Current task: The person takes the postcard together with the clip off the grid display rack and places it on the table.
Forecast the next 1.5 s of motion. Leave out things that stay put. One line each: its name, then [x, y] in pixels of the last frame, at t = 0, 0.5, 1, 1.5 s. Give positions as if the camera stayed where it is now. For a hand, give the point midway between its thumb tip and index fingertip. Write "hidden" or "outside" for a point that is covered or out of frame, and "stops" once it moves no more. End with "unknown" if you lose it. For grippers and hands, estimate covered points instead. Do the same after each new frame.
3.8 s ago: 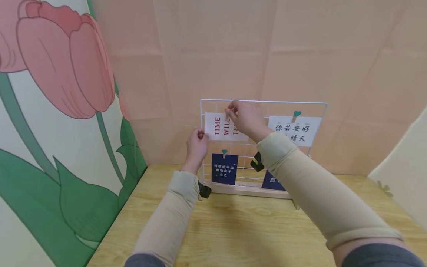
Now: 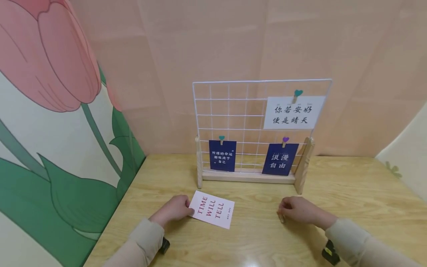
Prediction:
left hand: [199, 211] [205, 198] [231, 160] [264, 135]
right hand: [287, 212] [291, 202] [295, 162] [308, 109]

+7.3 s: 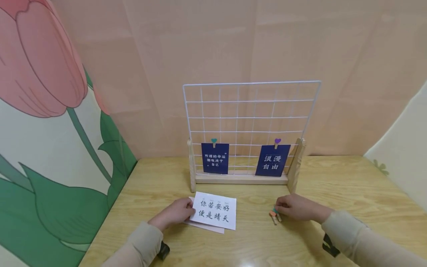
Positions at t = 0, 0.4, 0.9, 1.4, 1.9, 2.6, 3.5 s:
left hand: [201, 212] [202, 210] [205, 181] [215, 167] [217, 158] [214, 153] [211, 152]
right hand: [284, 212] [285, 211] [272, 189] [250, 167] [234, 150] [223, 143] [222, 140]

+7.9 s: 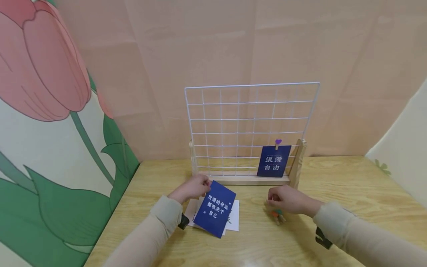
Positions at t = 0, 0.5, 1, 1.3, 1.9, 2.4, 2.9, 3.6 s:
navy postcard with three lines of text: [215, 209] [213, 213] [214, 217] [215, 218] [221, 224] stops
left hand: [218, 190] [216, 196] [217, 200] [218, 199] [242, 178] [259, 165] [267, 164] [273, 164]
right hand: [276, 205] [274, 208] [274, 210] [275, 207] [279, 179] [286, 150] [286, 144] [286, 142]

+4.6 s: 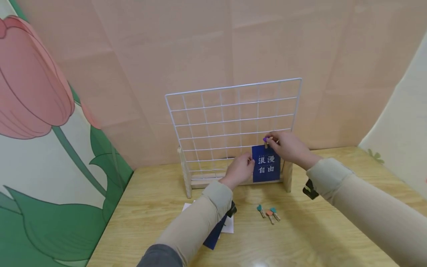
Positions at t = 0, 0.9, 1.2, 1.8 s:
navy postcard with four large characters: [266, 163] [263, 164] [258, 169] [241, 173]
purple heart clip: [266, 142] [263, 141] [265, 144] [266, 156]
left hand: [261, 162] [259, 163] [255, 165] [237, 168]
right hand: [273, 140] [272, 139] [275, 143] [275, 155]

